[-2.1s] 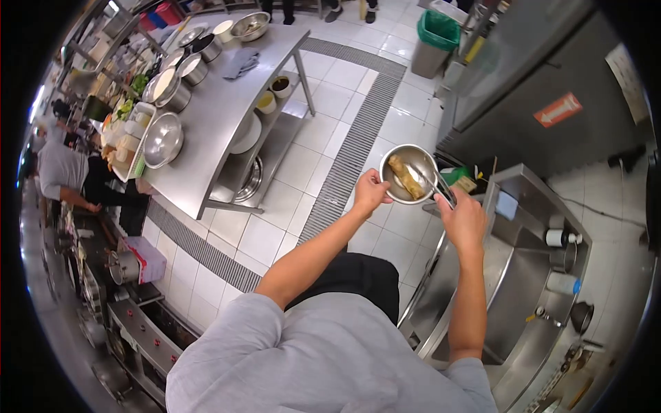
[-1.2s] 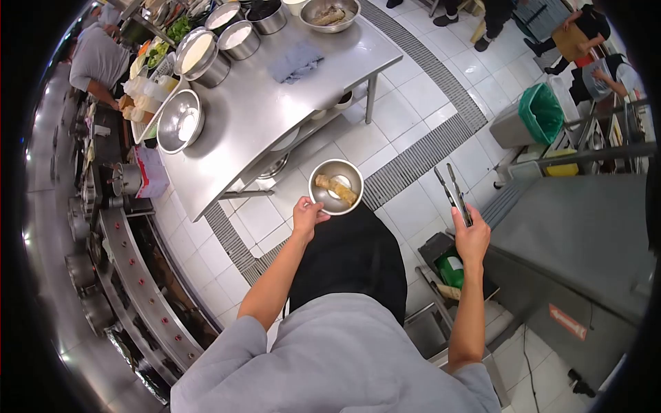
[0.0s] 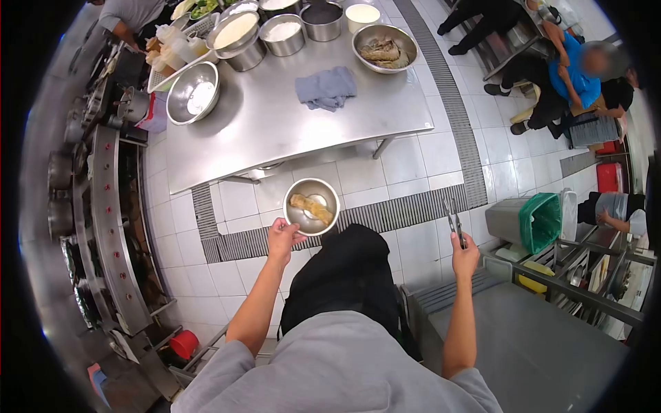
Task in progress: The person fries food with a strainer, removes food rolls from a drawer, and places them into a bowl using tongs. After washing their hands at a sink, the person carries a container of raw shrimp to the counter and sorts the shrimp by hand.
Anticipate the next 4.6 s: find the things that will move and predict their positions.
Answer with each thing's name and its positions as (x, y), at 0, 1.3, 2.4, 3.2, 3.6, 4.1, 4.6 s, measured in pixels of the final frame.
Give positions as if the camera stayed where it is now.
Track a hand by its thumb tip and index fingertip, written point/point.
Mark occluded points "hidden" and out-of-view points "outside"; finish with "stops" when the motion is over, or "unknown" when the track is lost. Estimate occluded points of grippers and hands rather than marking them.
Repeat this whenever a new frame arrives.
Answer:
small steel bowl with a food roll: (311, 206) (294, 116) stops
metal tongs: (454, 222) (259, 214) outside hidden hidden hidden hidden
left hand: (296, 221)/(288, 222) (246, 286)/(250, 280) (231, 411)/(231, 409) (235, 396)/(239, 394) (238, 376)/(242, 373) (259, 281)/(265, 277) (288, 248)/(291, 245)
right hand: (453, 232)/(460, 232) (280, 237)/(276, 219) outside outside outside (291, 411)/(321, 412) (404, 330)/(429, 307)

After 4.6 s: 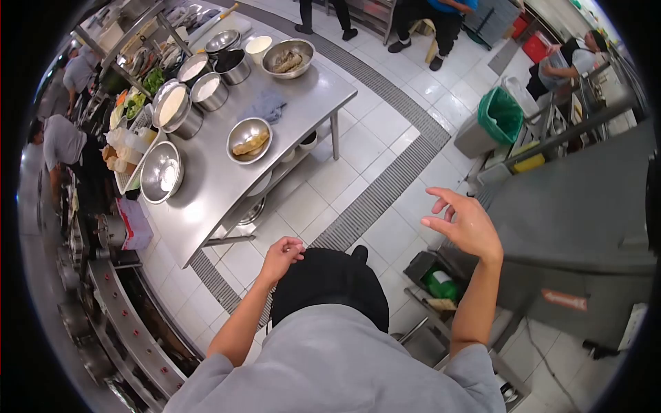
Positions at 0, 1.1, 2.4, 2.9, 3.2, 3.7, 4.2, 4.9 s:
white cup of dark sauce: (309, 139) (309, 139) (289, 146) hidden hidden hidden hidden hidden
left hand: (300, 242)/(301, 241) (280, 162)/(280, 164) (280, 165)/(278, 166) (340, 162)/(340, 162) (379, 130)/(378, 131) (348, 94)/(342, 100) (312, 117)/(310, 137) (308, 119)/(299, 132)
right hand: (428, 219)/(433, 189) (315, 144)/(317, 147) (293, 147)/(297, 146) (372, 164)/(372, 167) (400, 123)/(401, 125) (339, 73)/(340, 77) (311, 92)/(303, 94) (303, 104)/(292, 109)

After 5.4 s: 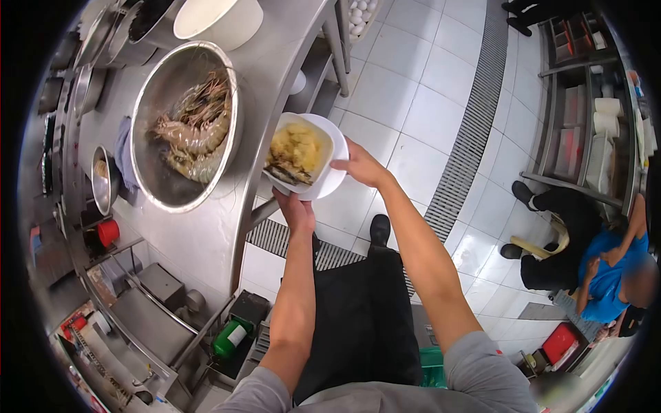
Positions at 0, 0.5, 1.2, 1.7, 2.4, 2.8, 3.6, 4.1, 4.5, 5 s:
small steel bowl with a food roll: (103, 181) (103, 181) (103, 181) (103, 181) (103, 181) (103, 181) (103, 181) (167, 198) (250, 236) (271, 189)
white plate with a dish of yellow food: (306, 156) (343, 249) (179, 302) (129, 215) (135, 145) (156, 139) hidden hidden hidden hidden
left hand: (298, 181)/(276, 174) (339, 261)/(319, 245) (194, 308)/(185, 297) (141, 223)/(138, 216) (141, 150)/(143, 141) (146, 139)/(149, 129) (102, 197)/(108, 189) (130, 157)/(136, 148) (197, 101)/(205, 66) (167, 127)/(172, 97)
right hand: (332, 164)/(328, 136) (379, 259)/(382, 222) (213, 302)/(209, 278) (151, 213)/(152, 196) (149, 149)/(154, 135) (187, 125)/(192, 117) (108, 213)/(108, 200) (174, 222)/(183, 214) (257, 255)/(259, 262) (265, 181)/(278, 188)

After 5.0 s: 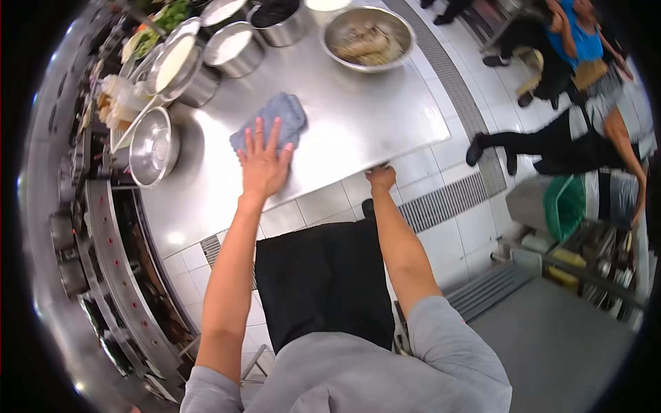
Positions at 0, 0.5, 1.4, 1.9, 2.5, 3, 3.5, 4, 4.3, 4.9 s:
mesh skimmer with a metal handle: hidden hidden hidden (92, 329) (92, 329) (92, 329) (88, 332) (78, 329) (82, 326) (83, 332)
left hand: (290, 144)/(277, 117) (283, 113)/(268, 90) (206, 386)/(200, 383) (247, 358)/(249, 357) (218, 344)/(224, 343) (138, 367)/(139, 366) (111, 356)/(112, 353) (126, 364)/(126, 360) (133, 368)/(134, 365) (131, 366)/(132, 363)
right hand: (371, 163)/(381, 164) (370, 185)/(375, 170) (180, 356)/(175, 350) (145, 328)/(145, 324) (118, 343)/(120, 342) (97, 337)/(101, 334) (92, 333)/(94, 334) (86, 327)/(87, 324) (87, 320)/(87, 316) (85, 324)/(87, 324)

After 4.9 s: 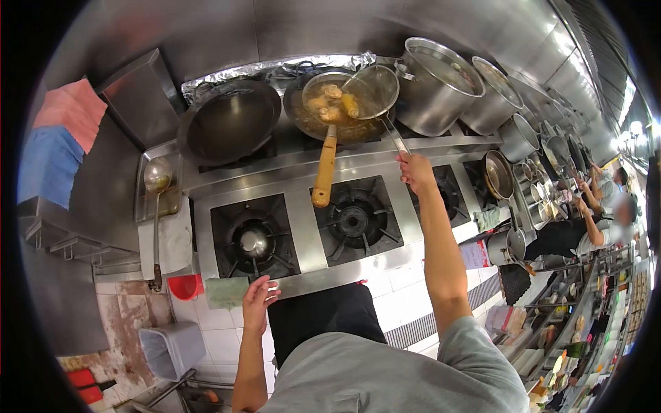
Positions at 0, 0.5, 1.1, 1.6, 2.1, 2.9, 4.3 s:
mesh skimmer with a metal handle: (371, 93) (370, 77) (334, 97) (339, 95) (340, 95) (377, 128) hidden
left hand: (265, 282)/(268, 275) (266, 286)/(270, 278) (263, 282)/(266, 275) (265, 286)/(267, 280) (269, 281)/(271, 275) (339, 291)/(344, 288) outside
right hand: (400, 148)/(396, 156) (395, 146)/(398, 154) (361, 157)/(357, 164) (352, 160)/(345, 165) (362, 159)/(348, 169) (430, 314)/(417, 312) unknown

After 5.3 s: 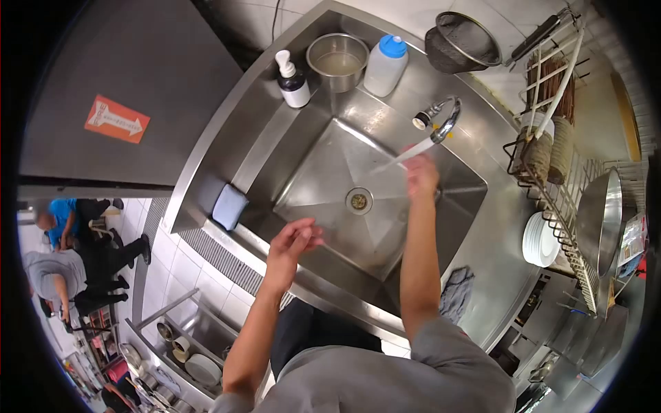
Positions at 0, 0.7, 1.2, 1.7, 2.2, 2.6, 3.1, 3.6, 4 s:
left hand: (305, 226)/(310, 217) (380, 153)/(388, 151) (393, 146)/(400, 145) (376, 149)/(380, 152) (367, 156)/(363, 164) (273, 223)/(276, 215) (173, 330)/(173, 323) (155, 349)/(157, 346) (149, 364)/(151, 364)
right hand: (415, 155)/(412, 146) (381, 148)/(382, 146) (395, 160)/(402, 150) (397, 157)/(391, 147) (422, 134)/(443, 114) (371, 181)/(378, 162) (137, 279)/(124, 272) (128, 272)/(122, 267) (111, 264)/(108, 261)

